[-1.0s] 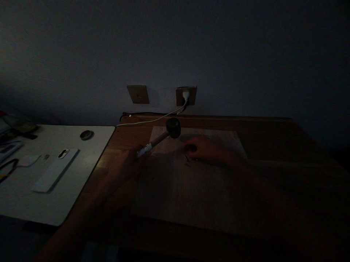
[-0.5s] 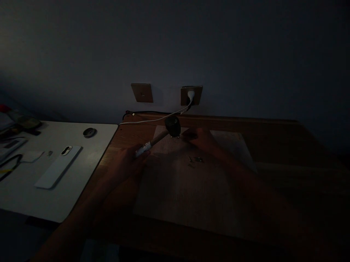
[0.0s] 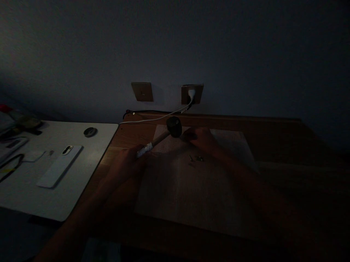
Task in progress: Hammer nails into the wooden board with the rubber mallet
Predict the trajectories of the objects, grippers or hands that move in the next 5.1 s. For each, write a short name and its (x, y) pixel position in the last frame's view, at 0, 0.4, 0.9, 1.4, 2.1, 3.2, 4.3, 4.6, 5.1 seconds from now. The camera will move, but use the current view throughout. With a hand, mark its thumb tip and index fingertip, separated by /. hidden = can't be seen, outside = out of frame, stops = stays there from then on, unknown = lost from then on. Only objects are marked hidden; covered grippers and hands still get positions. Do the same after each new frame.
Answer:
rubber mallet: (159, 139) (158, 140) (168, 138) (166, 139) (162, 137) (164, 137) (176, 139) (172, 137) (176, 137)
left hand: (148, 154)/(146, 154) (149, 154)/(146, 154) (158, 150)/(155, 151) (157, 152)/(154, 152) (154, 151)/(151, 152) (156, 152)/(153, 154) (165, 152)/(162, 150) (163, 150)/(160, 149) (166, 150)/(163, 148)
right hand: (186, 138)/(181, 137) (185, 137)/(181, 135) (189, 139)/(187, 131) (197, 158)/(194, 160) (197, 142)/(191, 142) (194, 138)/(187, 133) (201, 158)/(196, 161) (205, 139)/(199, 136) (200, 139)/(197, 137)

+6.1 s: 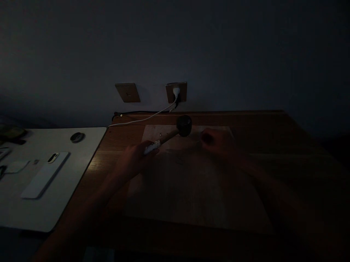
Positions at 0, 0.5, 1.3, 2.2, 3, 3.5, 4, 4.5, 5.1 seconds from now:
rubber mallet: (167, 138) (158, 139) (177, 135) (171, 135) (175, 136) (186, 134) (187, 136) (178, 134) (179, 133)
small metal nail: (202, 138) (196, 135) (199, 136) hidden hidden hidden hidden (196, 135) (196, 135)
left hand: (157, 150)/(155, 148) (149, 153)/(149, 150) (165, 147)/(164, 143) (161, 147)/(159, 145) (163, 148)/(162, 146) (174, 146)/(170, 143) (174, 148)/(171, 143) (167, 145)/(165, 142) (168, 145)/(165, 143)
right hand: (201, 142)/(198, 142) (199, 137)/(194, 136) (198, 138)/(197, 129) (187, 157)/(182, 159) (207, 137)/(202, 136) (205, 138)/(205, 131) (210, 141)/(206, 140) (187, 168)/(184, 172) (216, 137)/(213, 136)

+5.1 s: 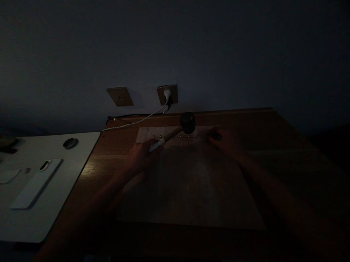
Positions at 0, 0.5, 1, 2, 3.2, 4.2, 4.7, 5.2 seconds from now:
rubber mallet: (171, 135) (174, 135) (190, 134) (185, 170) (292, 166) (292, 166) (192, 164) (195, 165)
wooden board: (182, 170) (182, 170) (182, 170) (182, 170) (277, 163) (174, 164) stops
left hand: (161, 147)/(159, 145) (164, 147)/(162, 144) (178, 147)/(175, 143) (157, 189)/(167, 174) (238, 195)/(245, 183) (130, 191)/(138, 179) (158, 192)/(161, 186) (151, 133)/(150, 133)
right hand: (208, 137)/(206, 136) (207, 138)/(206, 135) (210, 140)/(212, 133) (229, 162)/(227, 155) unknown

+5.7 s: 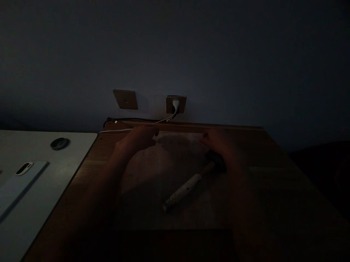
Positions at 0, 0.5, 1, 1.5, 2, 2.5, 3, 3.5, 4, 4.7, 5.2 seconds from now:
left hand: (153, 140)/(157, 136) (154, 136)/(159, 137) (160, 138)/(160, 141) (161, 141)/(165, 145) (166, 138)/(166, 140) (168, 131)/(168, 133) (170, 142)/(173, 142) (176, 132)/(178, 133) (173, 129)/(177, 129) (173, 132)/(177, 128) (178, 138)/(179, 143)
right hand: (201, 138)/(204, 140) (201, 140)/(198, 143) (197, 140)/(192, 141) (189, 141)/(183, 142) (184, 140)/(178, 142) (184, 137)/(177, 137) (189, 136)/(183, 135) (184, 134)/(178, 132) (186, 127)/(179, 125) (194, 165)/(188, 162) (198, 144)/(194, 140)

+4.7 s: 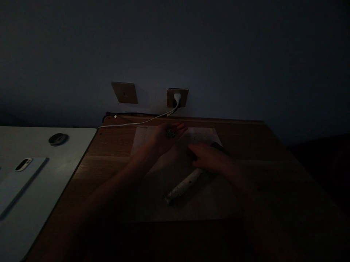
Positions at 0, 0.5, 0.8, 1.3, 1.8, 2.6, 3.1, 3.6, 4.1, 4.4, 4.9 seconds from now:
wooden board: (178, 169) (178, 169) (178, 169) (178, 169) (178, 169) (178, 169) (179, 169) (175, 171) (139, 172) (139, 172) (180, 176)
bunch of small nails: (171, 134) (177, 141) (178, 144) (182, 151) stops
left hand: (174, 127)/(178, 122) (179, 133)/(180, 138) (187, 144)/(181, 150) (169, 163)/(174, 154) (123, 182)/(132, 163) (147, 175)/(155, 178) (146, 176)/(153, 168) (137, 186)/(142, 172) (97, 182)/(101, 171) (100, 185)/(102, 168) (145, 197)/(146, 174)
right hand: (195, 160)/(190, 157) (200, 138)/(196, 134) (217, 148)/(213, 147) (236, 177)/(232, 176) (232, 183)/(228, 185) (227, 181)/(225, 187) (224, 179)/(224, 171) (216, 178)/(218, 171) (183, 188)/(183, 177) (186, 188)/(185, 178) (229, 185)/(228, 184)

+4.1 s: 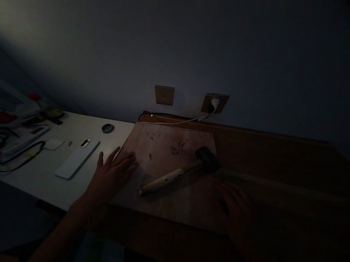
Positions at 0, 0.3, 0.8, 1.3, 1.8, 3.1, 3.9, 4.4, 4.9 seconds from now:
rubber mallet: (181, 171) (181, 171) (181, 171) (181, 171) (235, 192) hidden (150, 158) (153, 158) (157, 152)
wooden board: (167, 168) (167, 168) (207, 182) stops
left hand: (133, 168)/(136, 159) (136, 171)/(137, 158) (173, 193)/(175, 172) (177, 182)/(181, 174) (219, 213)/(228, 194) unknown
right hand: (213, 196)/(212, 184) (215, 196)/(213, 186) (271, 208)/(267, 207) (277, 210)/(272, 209) (277, 210)/(271, 206) (202, 168)/(197, 173) (186, 143)/(182, 143) (186, 143)/(181, 145) (185, 143)/(181, 138)

